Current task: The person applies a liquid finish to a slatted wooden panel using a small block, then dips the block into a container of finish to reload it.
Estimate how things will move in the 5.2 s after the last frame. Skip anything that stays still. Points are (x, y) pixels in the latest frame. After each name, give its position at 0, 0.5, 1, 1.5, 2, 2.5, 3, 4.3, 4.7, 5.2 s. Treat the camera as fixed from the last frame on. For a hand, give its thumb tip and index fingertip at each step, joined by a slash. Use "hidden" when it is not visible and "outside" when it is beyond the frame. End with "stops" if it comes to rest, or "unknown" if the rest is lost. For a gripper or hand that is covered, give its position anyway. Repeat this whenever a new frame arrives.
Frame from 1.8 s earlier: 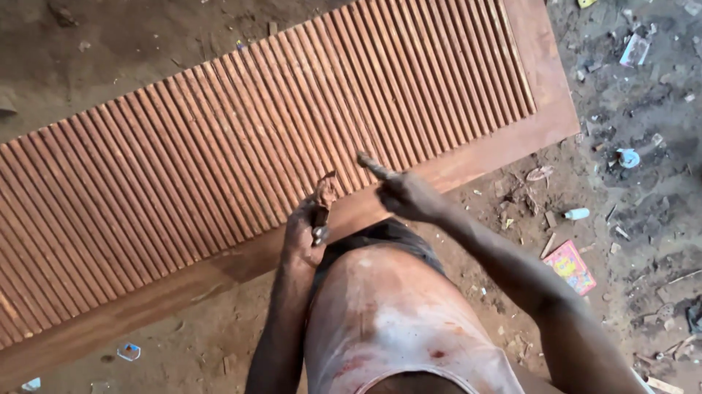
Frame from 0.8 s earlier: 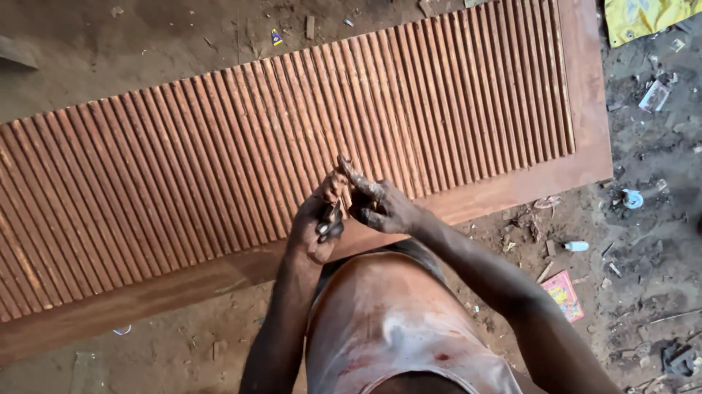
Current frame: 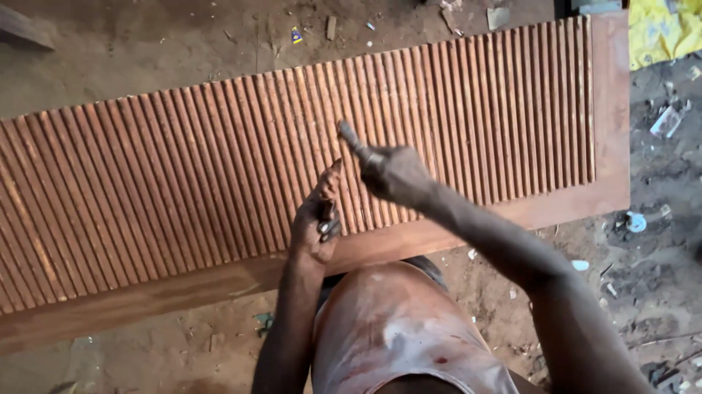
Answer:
putty knife loaded with brown filler: (330, 199) (299, 181) (302, 194) (318, 210) (347, 226) (341, 216) (322, 195) (324, 238) (345, 231) (328, 218)
left hand: (325, 187)/(337, 166) (291, 171)/(302, 151) (295, 183)/(305, 166) (312, 196)/(326, 178) (342, 215)/(357, 203) (338, 204)/(352, 183) (312, 180)/(327, 168) (318, 225)/(335, 208) (343, 224)/(353, 205) (323, 209)/(333, 192)
right hand: (371, 166)/(347, 131) (401, 125)/(393, 88) (423, 78)/(402, 46) (428, 206)/(405, 178) (397, 231)/(388, 217) (385, 239)/(370, 201) (378, 207)/(348, 189) (424, 230)/(404, 208) (374, 252)/(377, 244) (395, 249)/(372, 219)

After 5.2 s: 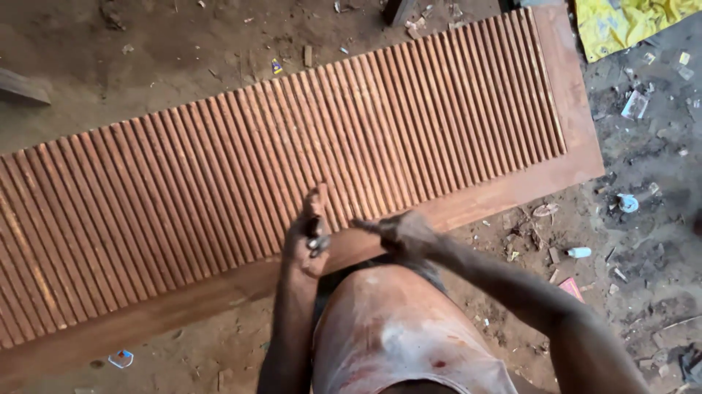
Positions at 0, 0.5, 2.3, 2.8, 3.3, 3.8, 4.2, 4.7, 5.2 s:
putty knife loaded with brown filler: (316, 217) (284, 229) (304, 197) (330, 161) outside (276, 211) (364, 172) (370, 202) (363, 192)
left hand: (311, 207)/(319, 192) (279, 222)/(285, 203) (299, 186)/(309, 171) (323, 145)/(340, 136) (366, 8)/(373, 3) (275, 206)/(282, 204) (359, 176)/(361, 183) (361, 195)/(368, 205) (361, 183)/(366, 166)
right hand: (385, 242)/(360, 214) (395, 79)/(378, 50) (391, 177)/(377, 147) (398, 95)/(382, 69) (442, 146)/(431, 118) (404, 223)/(386, 211) (411, 202)/(413, 192) (425, 218)/(424, 178) (425, 135)/(418, 97)

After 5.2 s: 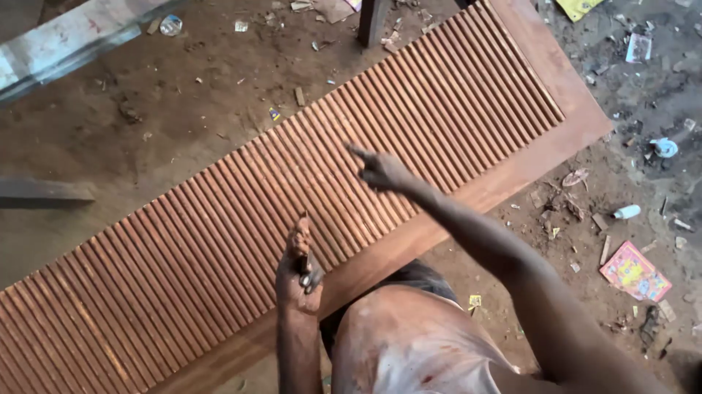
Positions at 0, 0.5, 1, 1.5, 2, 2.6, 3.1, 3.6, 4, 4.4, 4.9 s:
putty knife loaded with brown filler: (303, 248) (296, 272) (303, 265) (320, 264) (287, 249) (279, 258) (280, 251) (307, 246) (291, 247) (298, 248) (267, 255)
left hand: (296, 243)/(304, 222) (289, 266)/(294, 247) (293, 260)/(303, 241) (313, 253)/(322, 241) (275, 240)/(288, 221) (266, 249)/(278, 235) (266, 241)/(279, 224) (298, 239)/(309, 222) (281, 243)/(288, 223) (289, 241)/(300, 225) (261, 248)/(267, 229)
right hand: (363, 172)/(347, 140) (363, 109)/(340, 93) (413, 214)/(385, 194) (355, 268)/(332, 233) (349, 222)/(327, 191) (339, 106)/(315, 92) (391, 205)/(363, 187) (355, 239)/(335, 207) (340, 266)/(309, 241) (327, 268)/(319, 261) (339, 137)/(318, 112)

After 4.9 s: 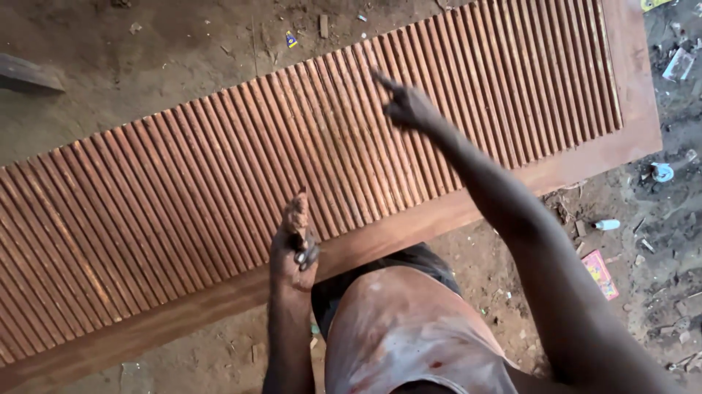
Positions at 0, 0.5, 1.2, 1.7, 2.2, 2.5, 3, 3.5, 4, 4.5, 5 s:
putty knife loaded with brown filler: (299, 227) (292, 224) (326, 255) (332, 249) (330, 223) (308, 214) (289, 216) (301, 221) (334, 244) (341, 242) (297, 217)
left hand: (296, 218)/(302, 197) (289, 218)/(293, 197) (321, 246)/(331, 224) (325, 243)/(334, 229) (321, 219)/(328, 213) (305, 211)/(308, 191) (288, 210)/(289, 186) (291, 210)/(301, 189) (331, 246)/(339, 227) (334, 242)/(340, 218) (288, 206)/(297, 186)
right hand: (394, 106)/(377, 69) (403, 96)/(378, 67) (414, 227)/(391, 196) (371, 247)/(362, 235) (355, 218)/(341, 184) (366, 196)/(345, 177) (398, 61)/(373, 29) (422, 194)/(400, 163) (398, 232)/(386, 206) (378, 254)/(369, 239) (386, 62)/(367, 29)

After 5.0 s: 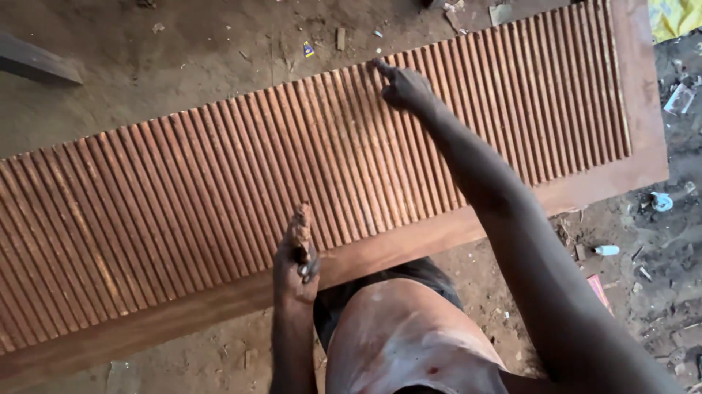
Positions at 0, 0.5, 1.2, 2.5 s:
putty knife loaded with brown filler: (303, 240) (297, 242) (345, 265) (330, 251)
left hand: (294, 229)/(304, 209) (289, 231)/(300, 211) (338, 256)/(351, 241) (328, 247)/(333, 218)
right hand: (393, 89)/(377, 58) (415, 165)/(398, 133) (411, 254)/(397, 216) (395, 236)/(393, 199)

